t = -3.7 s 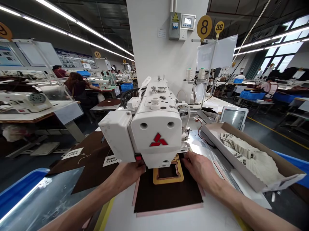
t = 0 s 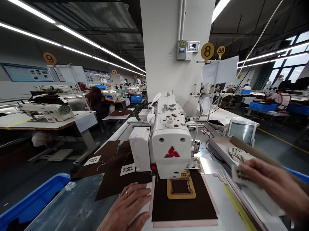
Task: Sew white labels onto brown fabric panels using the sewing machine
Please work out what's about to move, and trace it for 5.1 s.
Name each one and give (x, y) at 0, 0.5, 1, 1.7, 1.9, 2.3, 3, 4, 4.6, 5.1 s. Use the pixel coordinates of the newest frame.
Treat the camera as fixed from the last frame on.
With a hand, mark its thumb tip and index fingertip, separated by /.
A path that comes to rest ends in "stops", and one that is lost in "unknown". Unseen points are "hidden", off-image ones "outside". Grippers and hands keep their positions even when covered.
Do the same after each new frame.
brown fabric panel: (182, 198) (182, 198) (182, 198) (182, 198) (182, 198) (182, 198) (172, 195) (175, 190) (176, 187) (175, 192)
white printed label: (241, 175) (173, 219) (181, 211) (180, 184) (180, 185) (181, 185) (176, 185) stops
left hand: (146, 213)/(153, 200) (175, 221)/(173, 229) (178, 221)/(175, 223) (171, 220)/(178, 198) (176, 223)/(178, 191) (173, 219)/(177, 193) (181, 221)/(180, 192) (166, 211)/(176, 187) (168, 207)/(178, 187) (165, 208)/(176, 190)
right hand: (241, 168)/(240, 175) (175, 204)/(175, 206) (181, 208)/(183, 209) (183, 179)/(188, 187) (185, 180)/(191, 186) (185, 178)/(192, 187) (182, 193)/(174, 193) (177, 207)/(172, 189) stops

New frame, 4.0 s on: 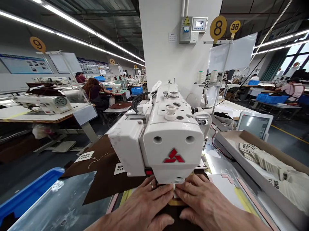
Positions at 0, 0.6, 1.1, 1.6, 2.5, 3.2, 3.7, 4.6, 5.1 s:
brown fabric panel: (178, 210) (178, 208) (177, 214) (177, 215) (174, 213) (173, 219) (173, 198) (167, 215) (156, 222)
white printed label: (175, 191) (174, 190) (175, 191) (175, 189) (176, 191) (176, 192) (175, 190) (172, 188) (165, 193)
left hand: (165, 221)/(178, 193) (168, 216)/(180, 193) (164, 216)/(178, 195) (165, 218)/(184, 197) (160, 225)/(170, 200) (158, 221)/(171, 201) (159, 202)/(169, 189) (144, 215)/(156, 198) (150, 215)/(158, 198)
right hand: (179, 217)/(173, 194) (178, 218)/(172, 194) (180, 216)/(173, 194) (180, 220)/(172, 197) (181, 219)/(174, 197) (180, 218)/(172, 195) (178, 197)/(177, 190) (186, 209)/(177, 192) (178, 222)/(171, 200)

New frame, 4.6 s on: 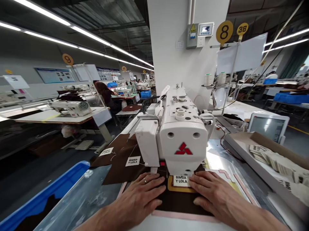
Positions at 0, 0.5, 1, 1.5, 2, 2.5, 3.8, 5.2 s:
brown fabric panel: (179, 194) (175, 199) (177, 197) (182, 196) (183, 198) (183, 198) (182, 196) (178, 185)
white printed label: (182, 181) (176, 184) (177, 183) (181, 183) (181, 183) (181, 183) (179, 183) (178, 175)
left hand: (158, 201)/(168, 188) (164, 200)/(170, 187) (168, 193)/(174, 183) (175, 203)/(185, 186) (171, 210)/(185, 187) (172, 207)/(185, 184) (172, 207)/(184, 190) (158, 214)/(164, 194)
right hand: (195, 200)/(187, 185) (188, 208)/(182, 191) (188, 209)/(180, 189) (190, 209)/(185, 194) (194, 210)/(191, 198) (196, 211)/(191, 199) (193, 205)/(190, 202) (196, 213)/(194, 206)

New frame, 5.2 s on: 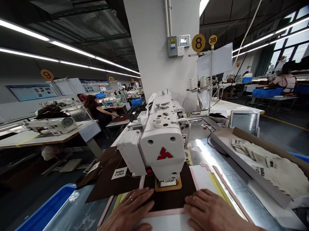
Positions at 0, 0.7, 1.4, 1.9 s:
brown fabric panel: (168, 191) (177, 198) (154, 223) outside
white printed label: (168, 181) (179, 185) (153, 213) (148, 225)
left hand: (151, 226)/(156, 203) (161, 219)/(167, 206) outside outside
right hand: (186, 215)/(184, 209) (192, 228)/(187, 216) unknown

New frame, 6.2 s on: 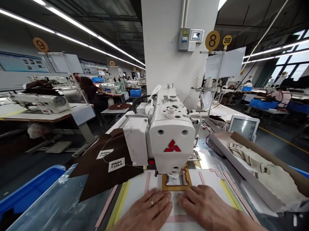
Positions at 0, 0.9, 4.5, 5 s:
right hand: (182, 207)/(179, 203) (181, 215)/(174, 197) outside/(228, 201) outside

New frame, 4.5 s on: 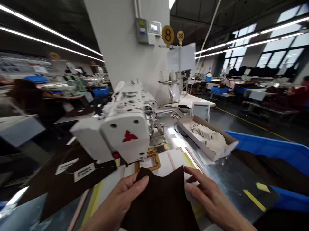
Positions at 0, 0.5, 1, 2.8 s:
brown fabric panel: (159, 202) (148, 207) (147, 192) (149, 178)
left hand: (148, 178)/(157, 176) (126, 194)/(133, 206) (130, 190)/(118, 206) unknown
right hand: (188, 183)/(183, 166) (175, 190)/(189, 197) (167, 183)/(178, 186) (170, 187)/(162, 177)

